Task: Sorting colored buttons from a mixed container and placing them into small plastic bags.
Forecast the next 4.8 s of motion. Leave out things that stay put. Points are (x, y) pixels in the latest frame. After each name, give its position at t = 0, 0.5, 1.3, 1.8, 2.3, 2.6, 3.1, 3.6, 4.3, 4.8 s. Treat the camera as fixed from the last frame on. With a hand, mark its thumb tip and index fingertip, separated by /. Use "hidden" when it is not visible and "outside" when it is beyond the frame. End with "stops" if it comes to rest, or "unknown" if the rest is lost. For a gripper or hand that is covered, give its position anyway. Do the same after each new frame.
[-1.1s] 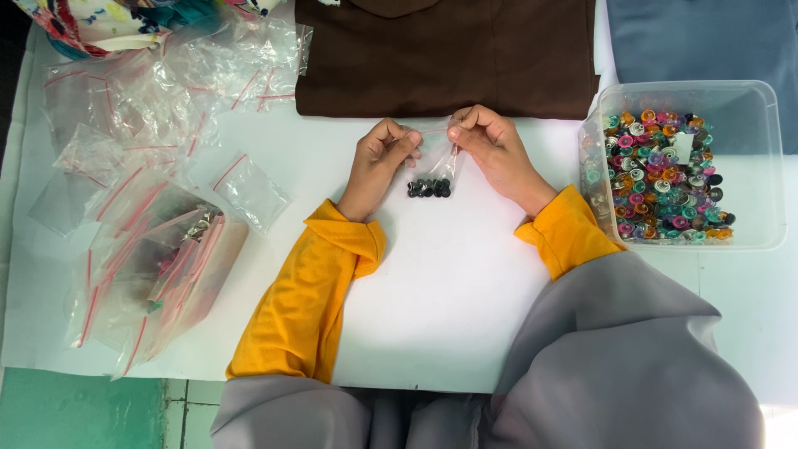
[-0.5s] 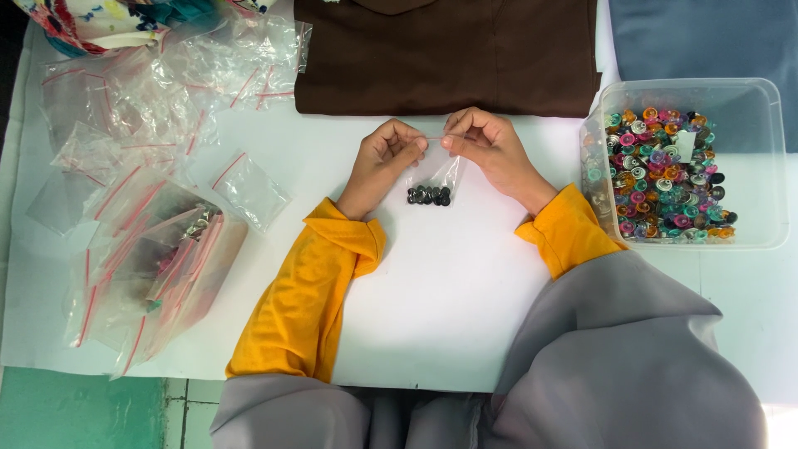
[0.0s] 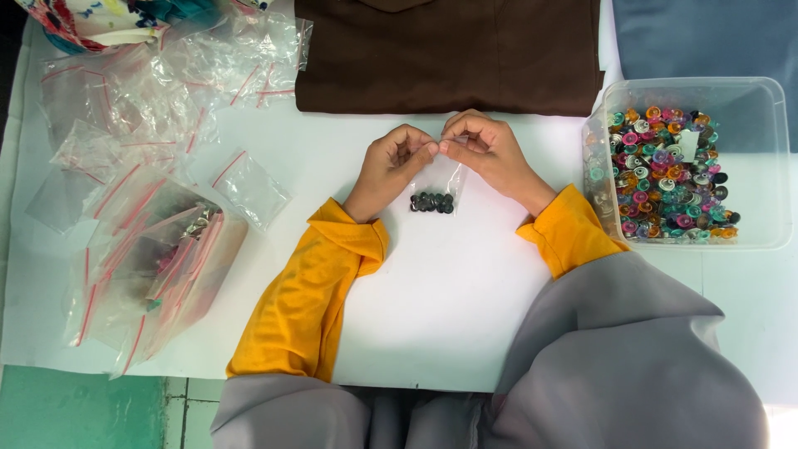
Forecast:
small zip bag of black buttons: (435, 180) (431, 170) (425, 166) (374, 204) (210, 235) (166, 243) (173, 248) (187, 255) (177, 262) (179, 257)
left hand: (434, 146)/(432, 148) (418, 131)/(417, 139) (411, 138)/(410, 146) (345, 205)/(341, 210) (125, 344)/(58, 328) (159, 347)/(155, 337) (144, 348)/(114, 338) (140, 355)/(138, 344) (155, 351)/(87, 329) (272, 272)/(263, 252)
right hand: (440, 147)/(443, 146) (447, 136)/(451, 140) (438, 145)/(438, 138) (358, 219)/(356, 213) (159, 267)/(139, 253) (107, 272)/(80, 272) (131, 268)/(109, 265) (145, 272)/(145, 277) (115, 288)/(116, 280) (261, 230)/(242, 221)

